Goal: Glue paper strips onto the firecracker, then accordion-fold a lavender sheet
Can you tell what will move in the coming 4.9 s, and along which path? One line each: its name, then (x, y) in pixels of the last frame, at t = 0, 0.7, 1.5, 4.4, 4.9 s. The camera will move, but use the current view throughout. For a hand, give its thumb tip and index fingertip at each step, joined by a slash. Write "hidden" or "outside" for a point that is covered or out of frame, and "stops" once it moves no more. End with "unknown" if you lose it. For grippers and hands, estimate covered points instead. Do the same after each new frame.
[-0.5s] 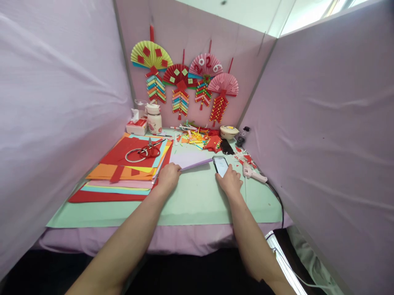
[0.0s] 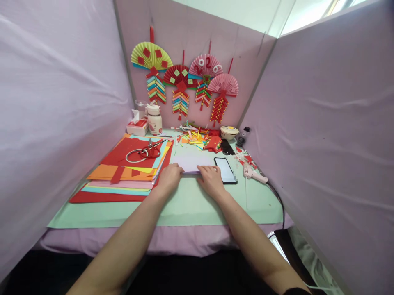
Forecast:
left hand: (182, 173)/(183, 173) (192, 177)/(191, 179) (190, 176)/(190, 179) (194, 178)/(194, 180) (197, 176)/(197, 178)
right hand: (200, 177)/(199, 168) (214, 174)/(226, 164) (227, 179)/(236, 169) (269, 242)/(272, 236) (203, 175)/(200, 175)

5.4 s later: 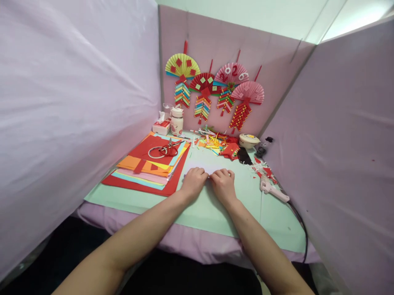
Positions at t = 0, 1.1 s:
right hand: (212, 177)/(210, 178) (219, 176)/(218, 180)

